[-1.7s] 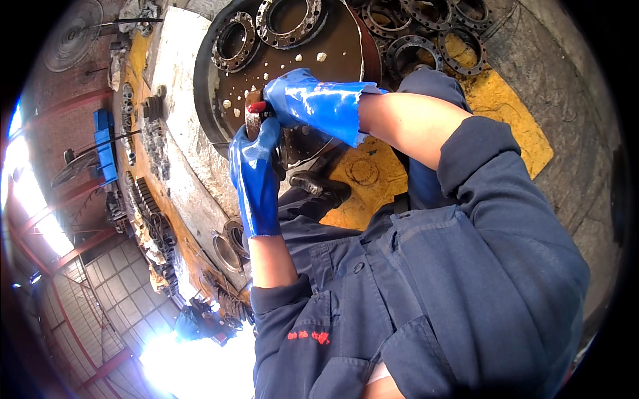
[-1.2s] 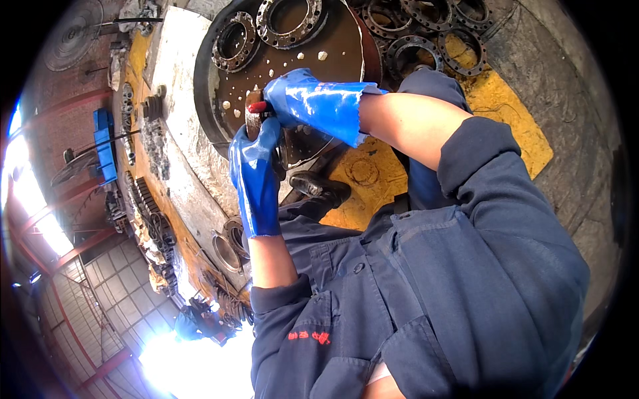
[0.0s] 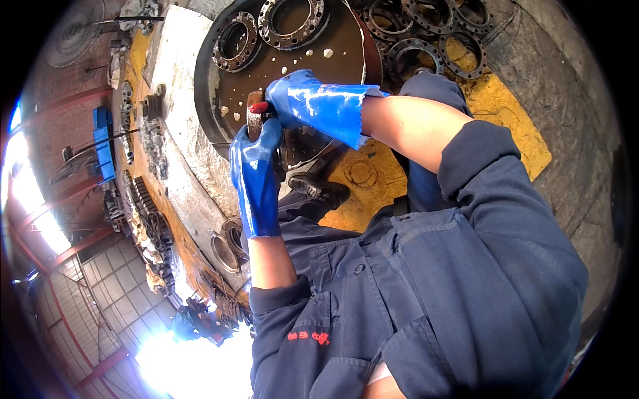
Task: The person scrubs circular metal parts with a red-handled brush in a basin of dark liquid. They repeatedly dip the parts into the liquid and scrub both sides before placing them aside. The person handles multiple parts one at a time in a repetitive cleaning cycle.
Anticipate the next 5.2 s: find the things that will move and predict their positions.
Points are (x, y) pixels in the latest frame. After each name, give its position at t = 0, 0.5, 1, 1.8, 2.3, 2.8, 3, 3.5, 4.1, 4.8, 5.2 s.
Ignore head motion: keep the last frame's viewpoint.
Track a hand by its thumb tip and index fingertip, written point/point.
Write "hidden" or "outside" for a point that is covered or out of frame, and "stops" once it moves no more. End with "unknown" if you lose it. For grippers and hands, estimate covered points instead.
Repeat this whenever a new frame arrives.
red-handled brush: (264, 108) (264, 107) (264, 107) (264, 106) (265, 106) (286, 97) (284, 101) (291, 107) (325, 120) (341, 96) (340, 97)
metal flange ring with bolt holes: (264, 128) (264, 127) (264, 127) (264, 126) (265, 125) (257, 130) (245, 148) (195, 225) (228, 244) (244, 235) (243, 235)
left hand: (274, 122)/(276, 125) (275, 122)/(276, 126) (276, 122)/(277, 128) (276, 122)/(277, 128) (277, 121)/(278, 126) (273, 124)/(274, 129) (256, 134)/(268, 135) (192, 215)/(198, 211) (237, 238)/(233, 236) (258, 233)/(255, 230) (258, 233)/(250, 227)
right hand: (286, 125)/(277, 111) (284, 123)/(282, 110) (283, 123)/(282, 111) (283, 124)/(277, 112) (287, 127)/(273, 111) (278, 103)/(282, 99) (281, 116)/(277, 109) (285, 120)/(279, 117) (319, 124)/(320, 122) (335, 105)/(333, 100) (332, 105)/(332, 103)

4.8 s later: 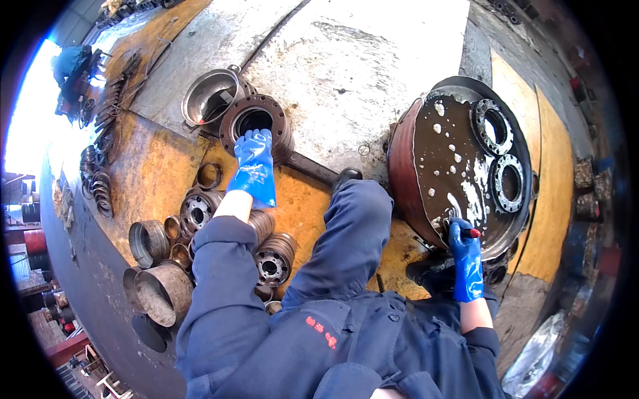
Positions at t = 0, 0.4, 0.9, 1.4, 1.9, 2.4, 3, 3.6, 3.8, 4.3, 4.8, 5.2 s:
red-handled brush: (461, 230) (463, 232) (462, 231) (459, 228) (449, 214) (449, 205) (435, 213) (431, 212) (431, 212) (428, 206) stops
metal flange ring with bolt holes: (493, 126) (493, 126) (493, 126) (493, 126) (493, 126) (493, 126) (493, 126) (493, 126) (493, 128) (488, 125) (467, 145) (460, 152)
left hand: (264, 144)/(265, 137) (262, 142)/(264, 128) (262, 139)/(263, 130) (268, 135)/(257, 115) (341, 96)/(335, 92) (456, 185)/(445, 172) (474, 113)/(457, 101) (470, 111)/(452, 96) (480, 134)/(480, 109) (467, 140)/(469, 134) (445, 171)/(446, 156) (442, 176)/(445, 164)
right hand: (454, 227)/(454, 221) (455, 226)/(452, 221) (454, 225)/(452, 220) (450, 223)/(450, 220) (443, 214)/(441, 220) (447, 219)/(446, 213) (438, 230)/(435, 220) (435, 228)/(432, 220) stops

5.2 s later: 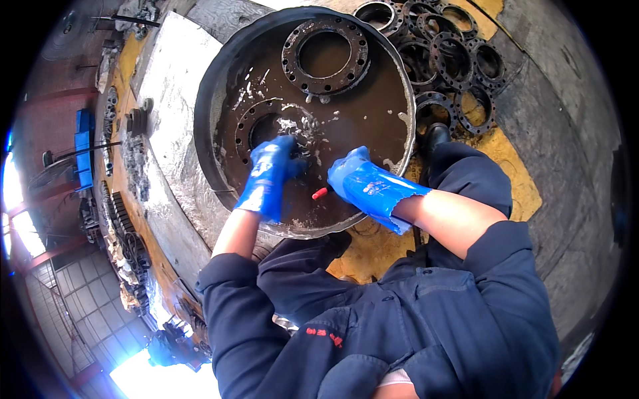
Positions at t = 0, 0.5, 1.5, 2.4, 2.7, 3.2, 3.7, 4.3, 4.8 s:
red-handled brush: (326, 190) (327, 193) (333, 131) (292, 127) (337, 130) (308, 165) (314, 170) (305, 166) (298, 166)
metal flange ring with bolt holes: (272, 134) (267, 132) (285, 169) (285, 178) (289, 176) (297, 169) (285, 183) stops
left hand: (301, 157)/(291, 144) (259, 133)/(251, 122) (285, 185)/(272, 171) (291, 197)/(281, 182) (287, 186)/(280, 178) (272, 165)/(282, 168) (257, 181)/(275, 179) (247, 189)/(259, 180) (247, 189)/(254, 177)
right hand: (353, 192)/(345, 185) (356, 196)/(345, 186) (348, 155)/(349, 142) (281, 126)/(283, 130) (327, 131)/(330, 134) (305, 171)/(290, 163) (301, 185)/(309, 188) (291, 165)/(288, 167) (302, 170)/(294, 158)

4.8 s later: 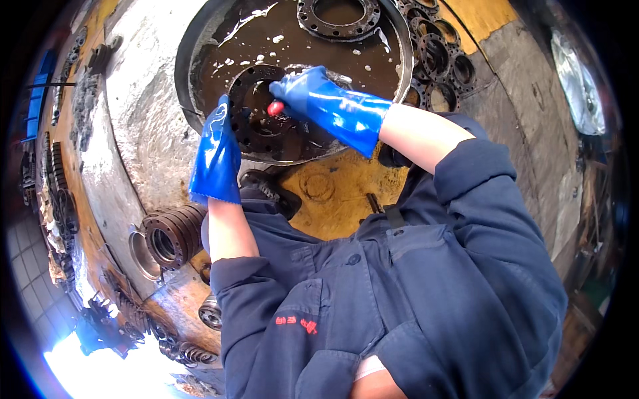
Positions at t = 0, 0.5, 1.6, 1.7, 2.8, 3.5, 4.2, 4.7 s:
red-handled brush: (279, 101) (285, 101) (284, 100) (280, 101) (282, 102) (242, 86) (310, 66) (275, 119)
metal flange ring with bolt holes: (263, 108) (261, 111) (250, 107) (247, 109) (258, 111) (248, 116) (266, 108) (266, 102)
left hand: (223, 108)/(229, 103) (221, 104)/(235, 99) (210, 98)/(227, 99) (208, 100)/(226, 101) (213, 99)/(226, 101) (193, 104)/(228, 98) (201, 97)/(232, 97) (204, 95)/(223, 92)
right hand: (283, 104)/(275, 93) (283, 100)/(264, 94) (279, 92)/(272, 97) (277, 98)/(269, 102) (283, 105)/(273, 96) (231, 94)/(228, 94) (311, 68)/(312, 82) (266, 125)/(262, 122)

